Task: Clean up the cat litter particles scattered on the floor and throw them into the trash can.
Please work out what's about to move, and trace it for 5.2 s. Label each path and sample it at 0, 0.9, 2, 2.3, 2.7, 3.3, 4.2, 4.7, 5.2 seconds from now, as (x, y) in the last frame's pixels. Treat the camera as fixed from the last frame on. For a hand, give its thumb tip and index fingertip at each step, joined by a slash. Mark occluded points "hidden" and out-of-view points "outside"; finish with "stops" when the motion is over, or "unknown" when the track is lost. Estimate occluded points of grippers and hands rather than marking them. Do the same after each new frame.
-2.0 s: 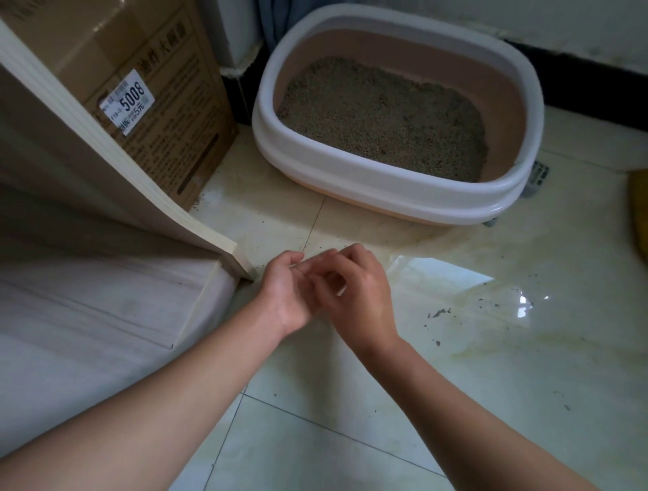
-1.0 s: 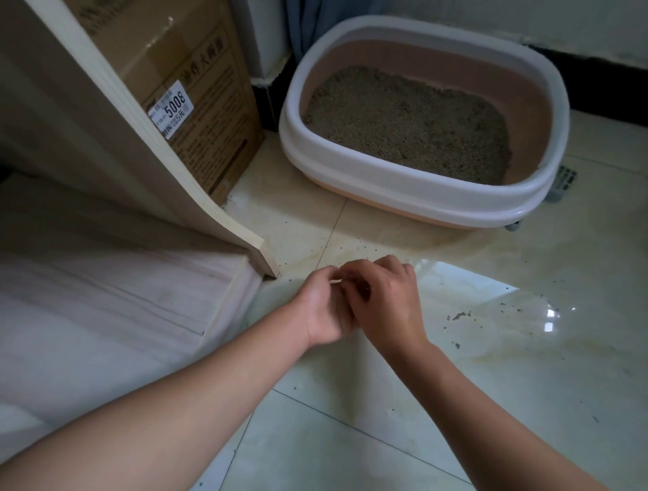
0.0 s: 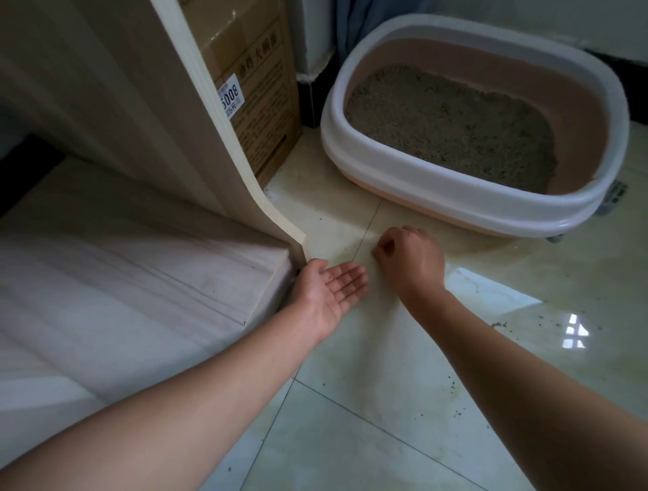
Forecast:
small bunch of gray cat litter particles: (333, 283) (334, 286) (334, 286) (335, 286) (331, 286) (336, 291) (403, 306) (410, 314) (430, 315)
left hand: (331, 265)/(357, 268) (330, 266)/(357, 270) (330, 266)/(358, 270) (329, 266)/(358, 270) (327, 266)/(356, 272) (331, 266)/(360, 272) (405, 288)/(433, 298) (416, 296)/(441, 304) (435, 296)/(459, 304)
right hand: (378, 247)/(383, 249) (426, 242)/(414, 237) (427, 252)/(419, 253) (398, 247)/(394, 242) (355, 239)/(345, 237) (358, 237)/(352, 233) (515, 363)/(510, 344) (532, 349)/(522, 345) (616, 334)/(609, 332)

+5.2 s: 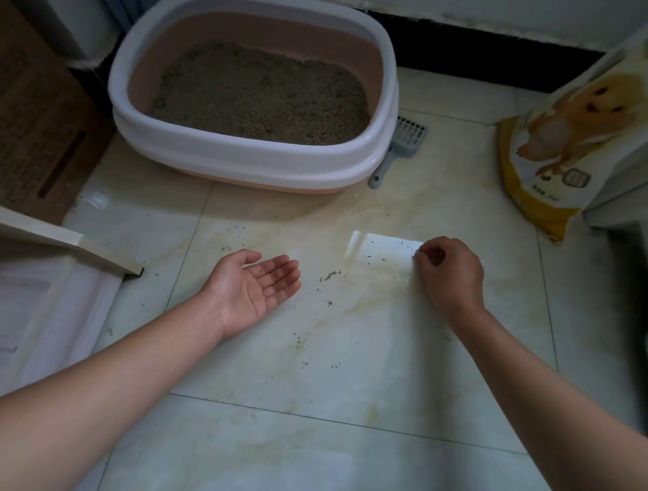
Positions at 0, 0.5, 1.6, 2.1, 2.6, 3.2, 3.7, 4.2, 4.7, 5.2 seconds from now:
small bunch of gray cat litter particles: (262, 281) (275, 280) (275, 268) (271, 261) (278, 219) (286, 134) (282, 67) hidden hidden hidden
left hand: (263, 262)/(288, 264) (275, 259)/(301, 263) (275, 252)/(302, 253) (285, 246)/(303, 251) (273, 196)/(304, 197) (268, 106)/(305, 99) (258, 33)/(306, 11) unknown
right hand: (425, 254)/(420, 253) (396, 250)/(392, 253) (383, 242)/(378, 250) (283, 256)/(280, 256) (305, 199)/(294, 191) (386, 106)/(345, 81) (420, 59)/(378, 7) unknown

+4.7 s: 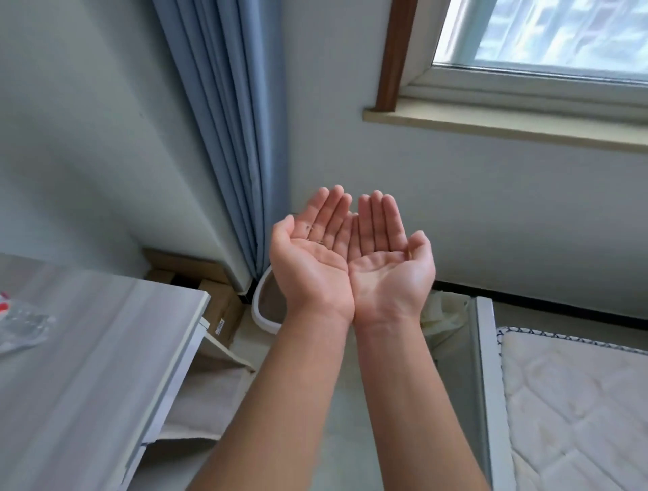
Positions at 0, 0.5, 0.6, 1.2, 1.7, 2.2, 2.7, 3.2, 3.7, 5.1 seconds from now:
small bunch of gray cat litter particles: (315, 237) (357, 292) (334, 295) outside outside hidden hidden hidden hidden hidden
left hand: (297, 220)/(331, 195) (310, 258)/(389, 189) (278, 258)/(371, 177) outside outside unknown
right hand: (409, 233)/(376, 201) (567, 258)/(479, 199) (569, 260)/(471, 192) (303, 274)/(131, 185) (68, 222)/outside unknown

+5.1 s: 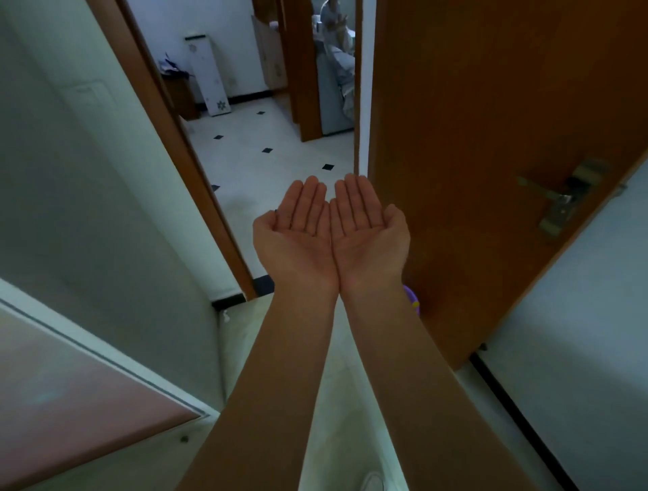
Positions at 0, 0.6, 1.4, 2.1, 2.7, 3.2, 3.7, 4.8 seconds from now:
small bunch of gray cat litter particles: (296, 227) (312, 146) (359, 95) (396, 128) (388, 194) (375, 244) (390, 278) hidden
left hand: (280, 213)/(306, 185) (301, 133)/(323, 119) (352, 84)/(372, 76) (397, 119)/(415, 117) (389, 187)/(403, 189) (377, 240)/(388, 242) (394, 272)/(403, 278) (404, 291)/(401, 298)
right hand: (384, 206)/(351, 179) (369, 134)/(348, 114) (404, 96)/(392, 79) (422, 138)/(426, 124) (405, 211)/(411, 199) (392, 260)/(394, 249) (401, 295)/(405, 284) (405, 307)/(403, 298)

